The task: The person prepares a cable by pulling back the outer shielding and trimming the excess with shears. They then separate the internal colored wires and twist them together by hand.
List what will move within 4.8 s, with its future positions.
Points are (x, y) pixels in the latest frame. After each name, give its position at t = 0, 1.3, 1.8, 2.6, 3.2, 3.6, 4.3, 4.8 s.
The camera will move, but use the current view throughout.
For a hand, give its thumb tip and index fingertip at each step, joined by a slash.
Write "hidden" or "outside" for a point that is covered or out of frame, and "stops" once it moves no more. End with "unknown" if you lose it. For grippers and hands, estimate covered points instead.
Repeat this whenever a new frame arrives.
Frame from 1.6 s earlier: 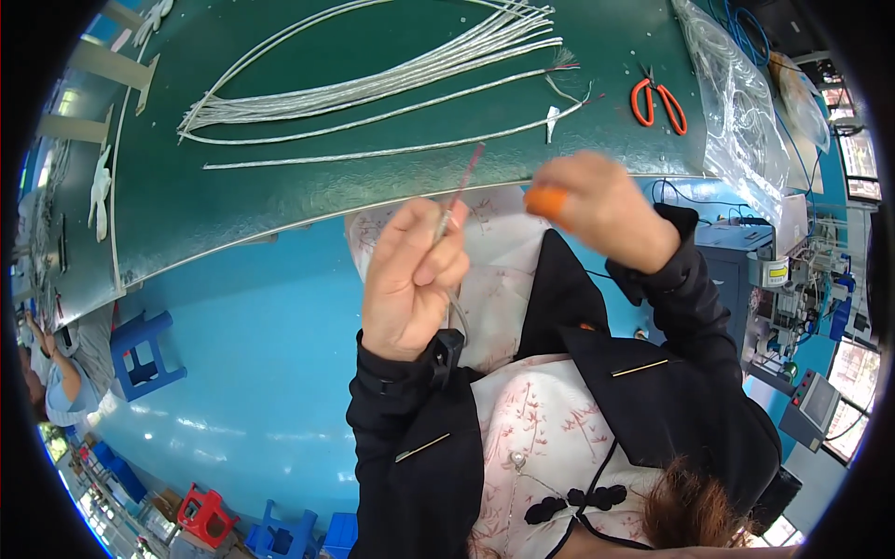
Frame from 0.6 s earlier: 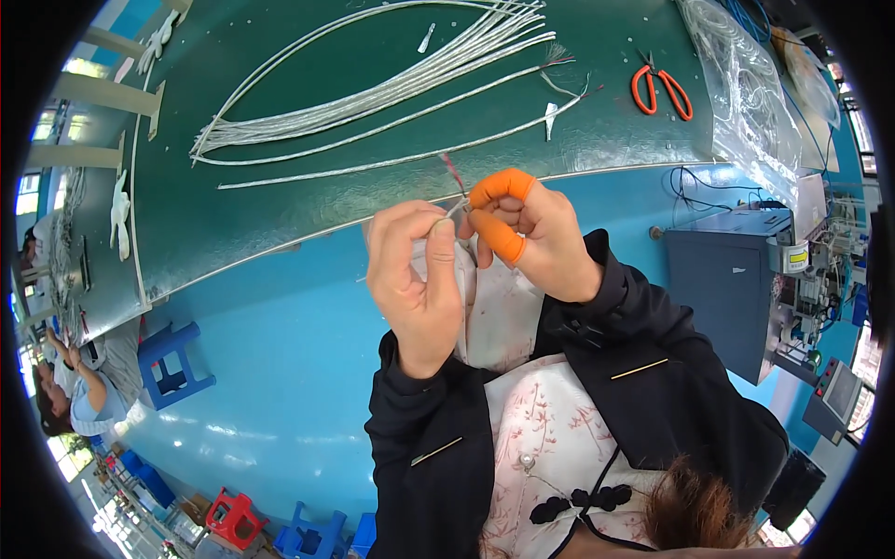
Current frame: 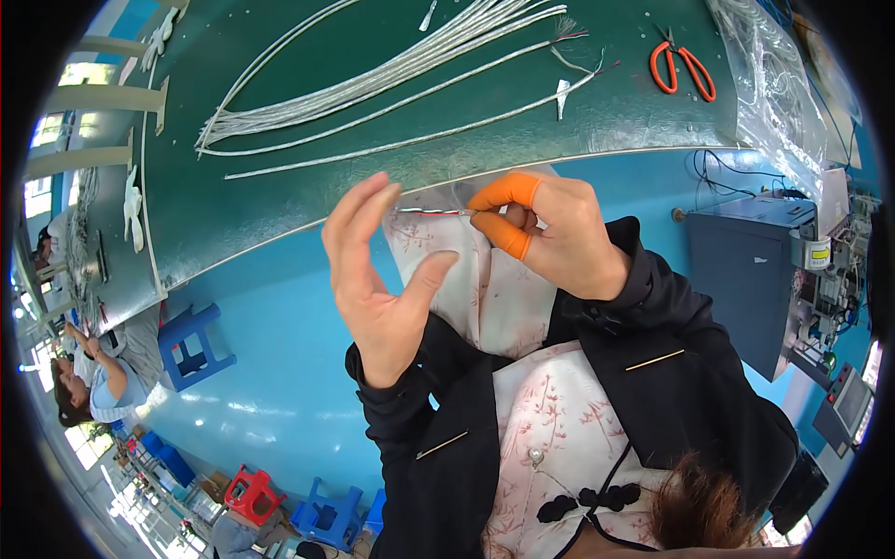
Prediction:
shielded cable with exposed colored wires: (466, 212) (473, 205) (473, 212) (483, 203) (484, 206) (490, 204) (512, 181) (482, 154)
left hand: (438, 234)/(404, 202) (462, 217)/(455, 199) (454, 220)/(461, 211) (470, 218)/(470, 198) (457, 214)/(454, 203) (442, 201)/(441, 186) (509, 196)/(515, 172) (487, 168)/(488, 143)
right hand: (484, 220)/(482, 203) (486, 224)/(487, 213) (490, 227)/(486, 224) (499, 216)/(489, 214) (499, 215)/(499, 203) (503, 219)/(498, 209) (521, 196)/(531, 174) (613, 115)/(620, 92)

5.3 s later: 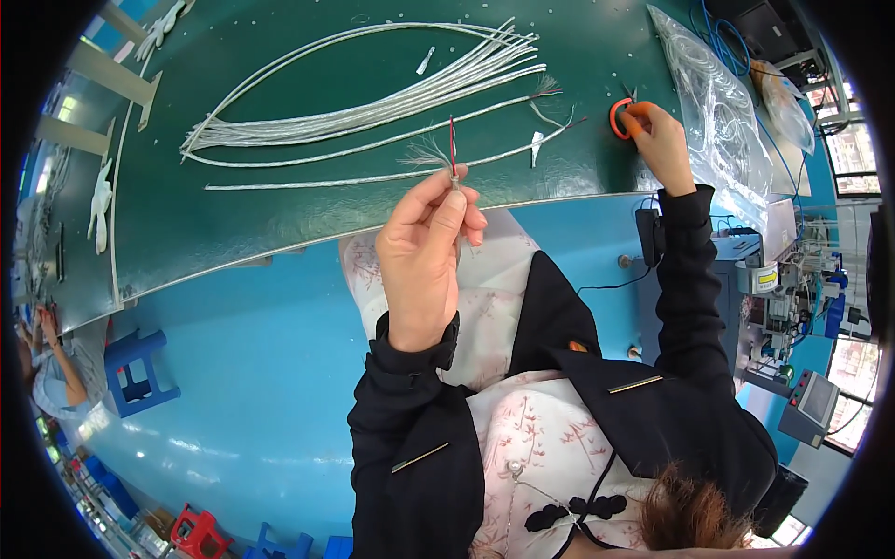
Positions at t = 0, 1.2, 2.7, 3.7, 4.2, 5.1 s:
shielded cable with exposed colored wires: (454, 186) (417, 176) (432, 182) stops
orange-handled shears: (628, 115) (556, 193) (491, 213) stops
left hand: (458, 200)/(460, 170) (418, 192)/(413, 162) (437, 200)/(427, 170) (434, 197)/(425, 170) stops
right hand: (623, 119)/(633, 113) (590, 196)/(550, 171) (493, 232)/(506, 210) unknown

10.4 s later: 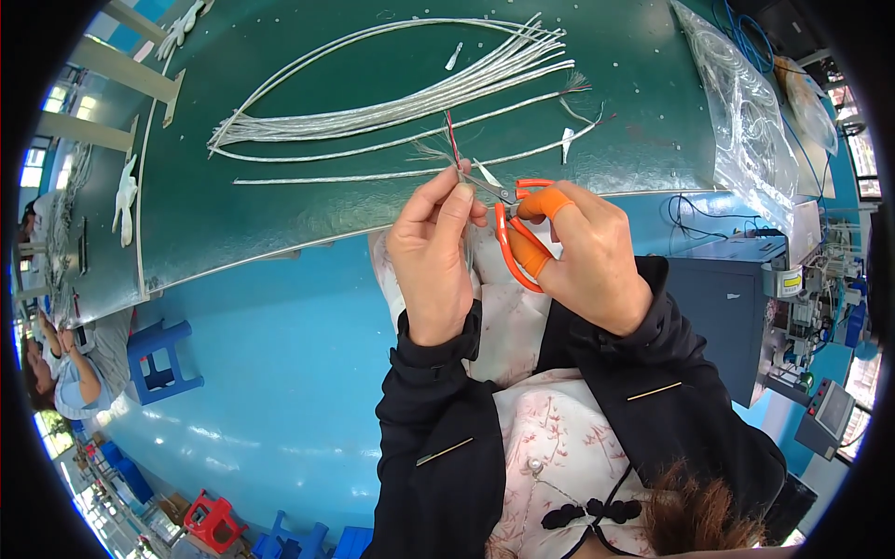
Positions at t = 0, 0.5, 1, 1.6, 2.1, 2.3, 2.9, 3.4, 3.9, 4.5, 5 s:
shielded cable with exposed colored wires: (460, 179) (459, 179) (460, 181) (459, 182) (467, 175) (457, 176) (451, 154) (467, 136) (466, 145) (447, 136) (480, 142)
orange-handled shears: (517, 217) (518, 220) (517, 219) (512, 214) (516, 212) (507, 216) (482, 197) (504, 188) (529, 183) (656, 82) (656, 82)
left hand: (463, 193)/(459, 165) (464, 195)/(458, 165) (465, 195)/(459, 168) (464, 196)/(459, 171) (469, 189)/(462, 173) (463, 187)/(448, 168) (443, 166)/(433, 154) (461, 152)/(460, 147) (451, 151)/(461, 146) (446, 153)/(449, 146) (466, 153)/(472, 145)
right hand: (522, 228)/(538, 211) (521, 231)/(538, 216) (520, 230)/(536, 214) (517, 226)/(532, 210) (509, 224)/(521, 205) (502, 225)/(515, 203) (487, 212)/(497, 192) (506, 201)/(516, 181) (526, 191)/(513, 186) (586, 125)/(597, 102) (499, 164)/(480, 154)

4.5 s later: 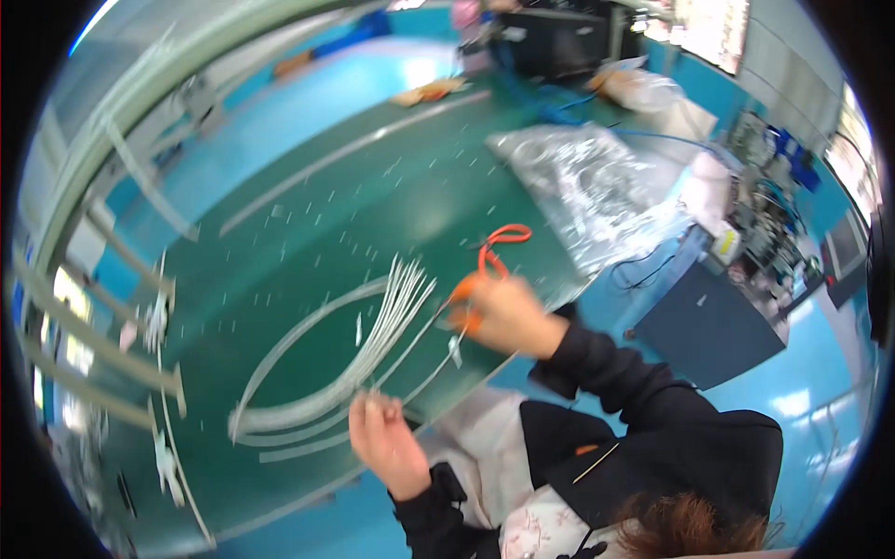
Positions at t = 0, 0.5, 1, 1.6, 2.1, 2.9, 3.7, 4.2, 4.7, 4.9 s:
shielded cable with exposed colored wires: (372, 394) (391, 390) (411, 391) (409, 390) (419, 380) (428, 395) (426, 417) (404, 423) (414, 424) (419, 429)
left hand: (376, 404)/(376, 399) (387, 399)/(388, 393) (411, 403)/(411, 403) (424, 414)/(421, 417) (399, 429)/(381, 415) (440, 405)/(422, 395) (432, 440)/(414, 419) (416, 440)/(410, 432) (396, 437)/(387, 430) (433, 459)/(414, 448)
right hand: (462, 325)/(460, 303) (405, 399)/(397, 394) (420, 385)/(412, 390) (422, 384)/(420, 397) (430, 379)/(428, 389) (438, 389)/(432, 387) (435, 414)/(436, 403) (425, 428)/(426, 417) (437, 434)/(440, 426) (438, 434)/(439, 427)

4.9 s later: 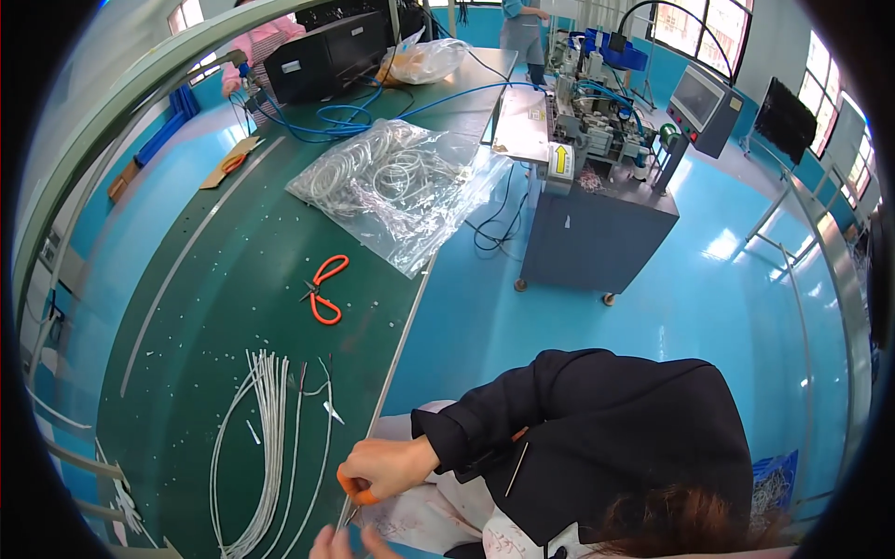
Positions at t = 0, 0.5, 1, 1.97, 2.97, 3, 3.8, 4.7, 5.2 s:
shielded cable with exposed colored wires: (345, 506) (343, 484) (356, 492) (360, 517) (349, 515) (348, 514) (361, 529) stops
left hand: (358, 531)/(337, 530) (382, 500)/(362, 505) (376, 490)/(367, 489) (361, 522)/(346, 511) (356, 527)/(346, 525) (355, 528)/(347, 525) (374, 558)/outside (369, 548)/(362, 546) (369, 546)/(365, 541)
right hand: (362, 501)/(362, 494) (347, 475)/(347, 478) (352, 486)/(354, 485) (369, 510)/(368, 513) (360, 503)/(361, 514) (358, 501)/(359, 513) (372, 526)/(366, 527) (370, 534)/(374, 539) (363, 523)/(366, 524)

